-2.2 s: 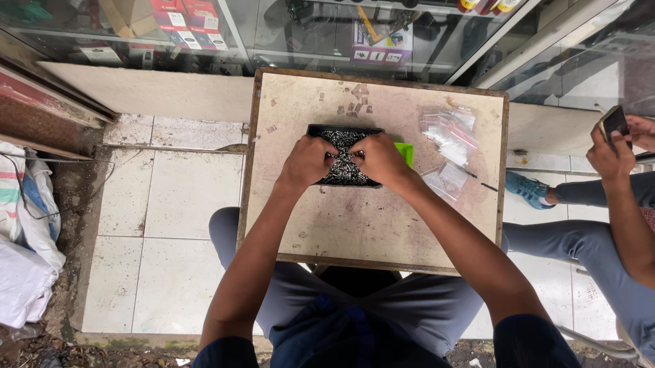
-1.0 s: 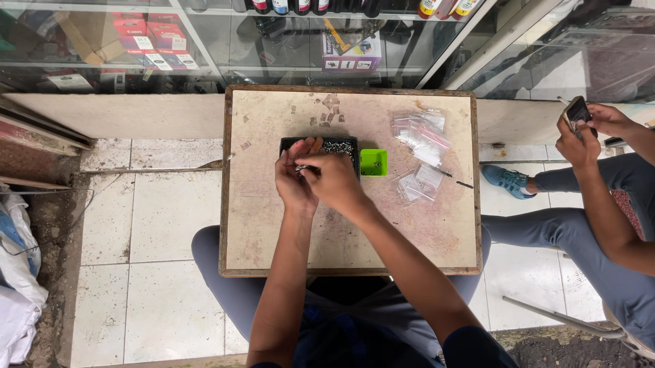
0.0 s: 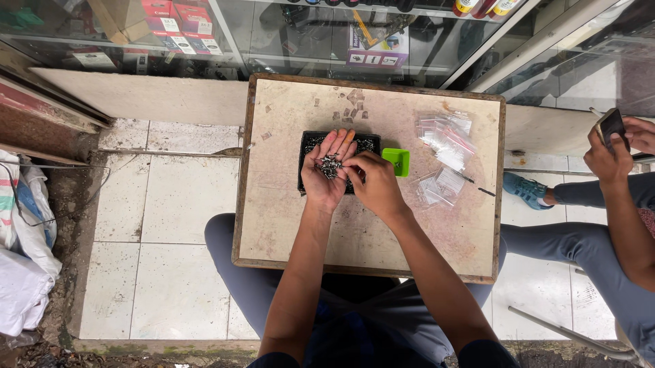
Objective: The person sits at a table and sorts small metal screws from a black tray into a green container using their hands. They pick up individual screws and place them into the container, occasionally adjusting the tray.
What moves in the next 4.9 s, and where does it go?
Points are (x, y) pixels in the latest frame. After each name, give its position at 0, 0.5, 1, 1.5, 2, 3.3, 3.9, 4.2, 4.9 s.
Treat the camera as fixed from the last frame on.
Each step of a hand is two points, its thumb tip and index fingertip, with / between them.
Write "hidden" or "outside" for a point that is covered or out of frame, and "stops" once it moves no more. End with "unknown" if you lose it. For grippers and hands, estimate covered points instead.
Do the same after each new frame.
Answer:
handful of small metal screws: (329, 166) (347, 166) stops
left hand: (318, 148)/(335, 132) (337, 147)/(356, 131) stops
right hand: (348, 168)/(345, 164) (398, 160)/(400, 158) (364, 163)/(361, 159) (361, 165)/(361, 161) (410, 150)/(410, 146) (387, 167)/(386, 159) (361, 168)/(361, 166) (400, 153)/(399, 150) (358, 171)/(358, 164)

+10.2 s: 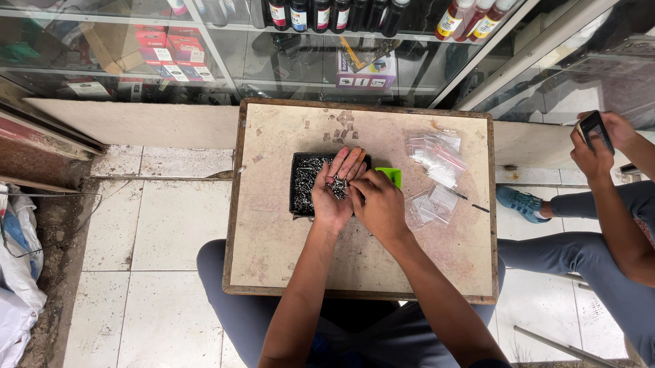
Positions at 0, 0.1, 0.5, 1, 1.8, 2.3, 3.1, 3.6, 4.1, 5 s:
right hand: (353, 187)/(351, 186) (354, 185)/(352, 183) (387, 181)/(389, 173) (345, 201)/(347, 197) (380, 188)/(379, 183) (346, 196)/(347, 192) (345, 201)/(344, 194) (348, 199)/(347, 193) (372, 189)/(369, 181) (361, 191)/(362, 188)

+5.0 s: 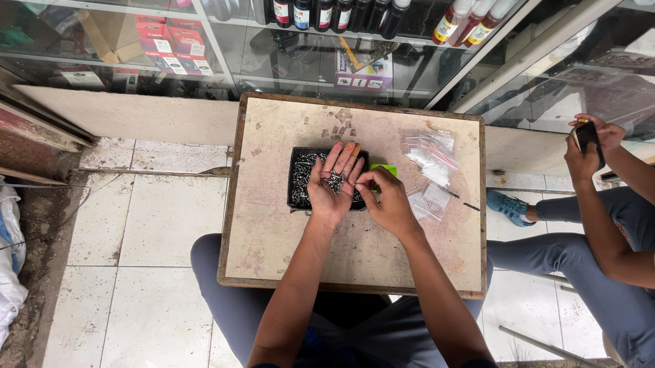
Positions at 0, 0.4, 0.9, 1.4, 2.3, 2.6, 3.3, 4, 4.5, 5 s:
right hand: (358, 186)/(359, 182) (338, 193)/(337, 183) (341, 183)/(338, 175) (336, 187)/(335, 181) (346, 178)/(340, 166) (342, 179)/(338, 173) (342, 179)/(340, 173) (344, 175)/(339, 171) (342, 173)/(340, 170) (343, 179)/(340, 179)

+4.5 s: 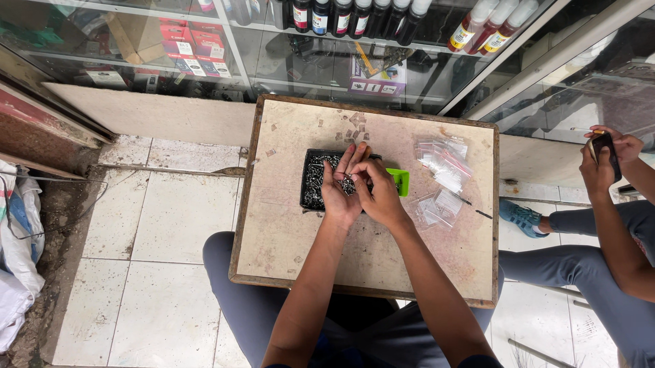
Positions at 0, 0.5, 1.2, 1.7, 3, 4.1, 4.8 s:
right hand: (355, 174)/(352, 171) (356, 180)/(353, 180) (346, 190)/(342, 182) (357, 179)/(350, 171) (364, 183)/(365, 179) (358, 184)/(356, 181) (363, 183)/(362, 177)

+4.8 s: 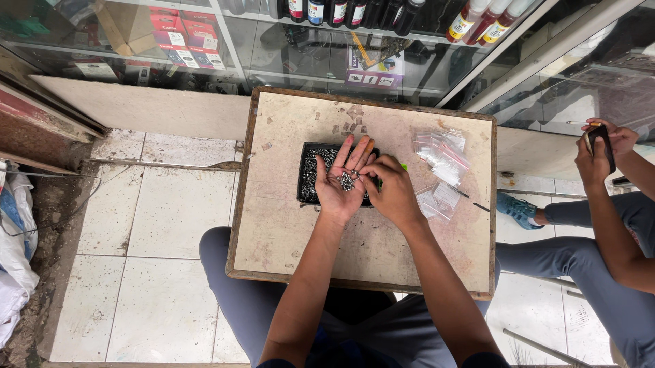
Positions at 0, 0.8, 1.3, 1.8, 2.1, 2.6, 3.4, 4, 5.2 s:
right hand: (362, 177)/(361, 171) (407, 162)/(403, 163) (383, 176)/(380, 169) (361, 179)/(361, 173) (363, 179)/(364, 174) (359, 176)/(362, 174) (370, 177)/(364, 169) (379, 167)/(378, 160) (411, 156)/(412, 152)

